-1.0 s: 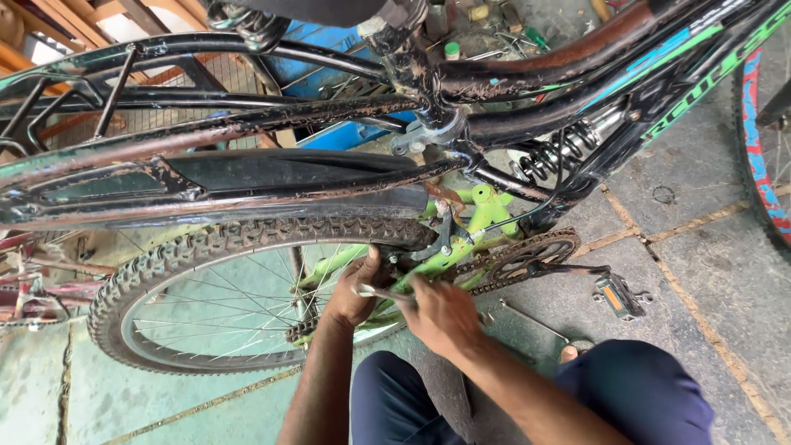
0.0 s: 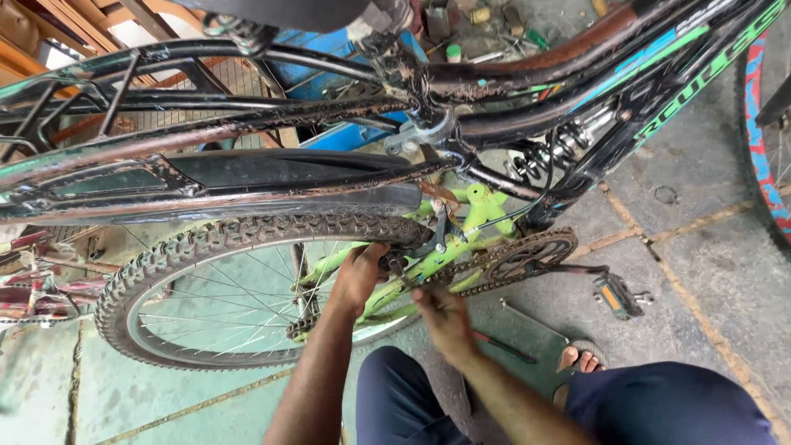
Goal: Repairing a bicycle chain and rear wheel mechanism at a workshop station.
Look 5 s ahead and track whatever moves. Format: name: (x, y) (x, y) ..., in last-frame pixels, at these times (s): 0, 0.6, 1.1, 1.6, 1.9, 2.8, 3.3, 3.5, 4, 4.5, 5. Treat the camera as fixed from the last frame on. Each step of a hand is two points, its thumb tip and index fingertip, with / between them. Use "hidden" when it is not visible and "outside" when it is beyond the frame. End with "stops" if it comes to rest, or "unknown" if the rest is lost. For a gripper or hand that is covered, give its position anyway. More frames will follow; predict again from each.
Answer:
steel spanner: (408, 282) (422, 270) (421, 269) (414, 279) (417, 271) (416, 270) (412, 271) (411, 272) (409, 271) (500, 251) (600, 195)
left hand: (379, 244)/(389, 246) (380, 243)/(389, 249) (381, 243)/(390, 246) (380, 240)/(389, 246) (381, 241)/(390, 245) (380, 240)/(387, 242) (381, 240)/(391, 246) (382, 239)/(391, 242) (382, 239)/(393, 249) (380, 262)/(386, 254) (389, 261)/(390, 254)
right hand: (418, 291)/(414, 300) (425, 276)/(436, 274) (425, 272)/(439, 271) (422, 284)/(420, 284) (418, 277)/(446, 266) (424, 271)/(430, 268) (423, 275)/(426, 276) (426, 268)/(430, 265) (419, 272)/(429, 270) (501, 213)/(495, 229) (582, 161)/(555, 174)

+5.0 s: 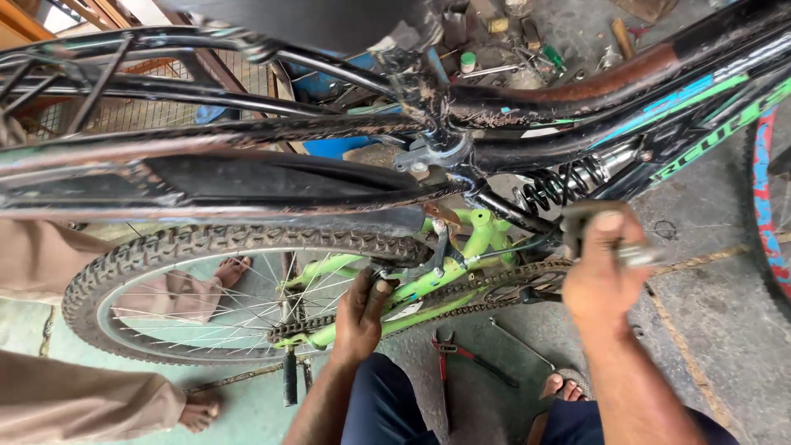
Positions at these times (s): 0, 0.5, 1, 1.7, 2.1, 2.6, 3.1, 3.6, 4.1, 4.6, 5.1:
steel spanner: (628, 256) (700, 245) (410, 311) (400, 290) (434, 337) (445, 398) (445, 398) hidden hidden hidden hidden
red-handled pliers: (451, 354) (451, 354) (451, 354) (451, 354) (451, 354) (453, 343) (437, 349) (437, 343) (515, 359) (649, 311) (569, 221)
left hand: (383, 283)/(385, 273) (375, 290)/(378, 286) (365, 267)/(376, 268) (365, 258)/(371, 260) (364, 271)/(373, 263) (361, 271)/(359, 269) (358, 272)/(356, 272) (352, 273)/(350, 271) (362, 271)/(351, 259) (501, 228)/(483, 210) (652, 75)/(589, 46)
right hand: (609, 213)/(574, 218) (659, 213)/(605, 219) (425, 320)/(431, 308) (413, 291)/(435, 293) (415, 332)/(432, 327) (485, 365)/(495, 359) (439, 381)/(448, 349) (441, 377)/(448, 343) (532, 376)/(532, 365) (638, 341)/(638, 351) (566, 245)/(566, 239)

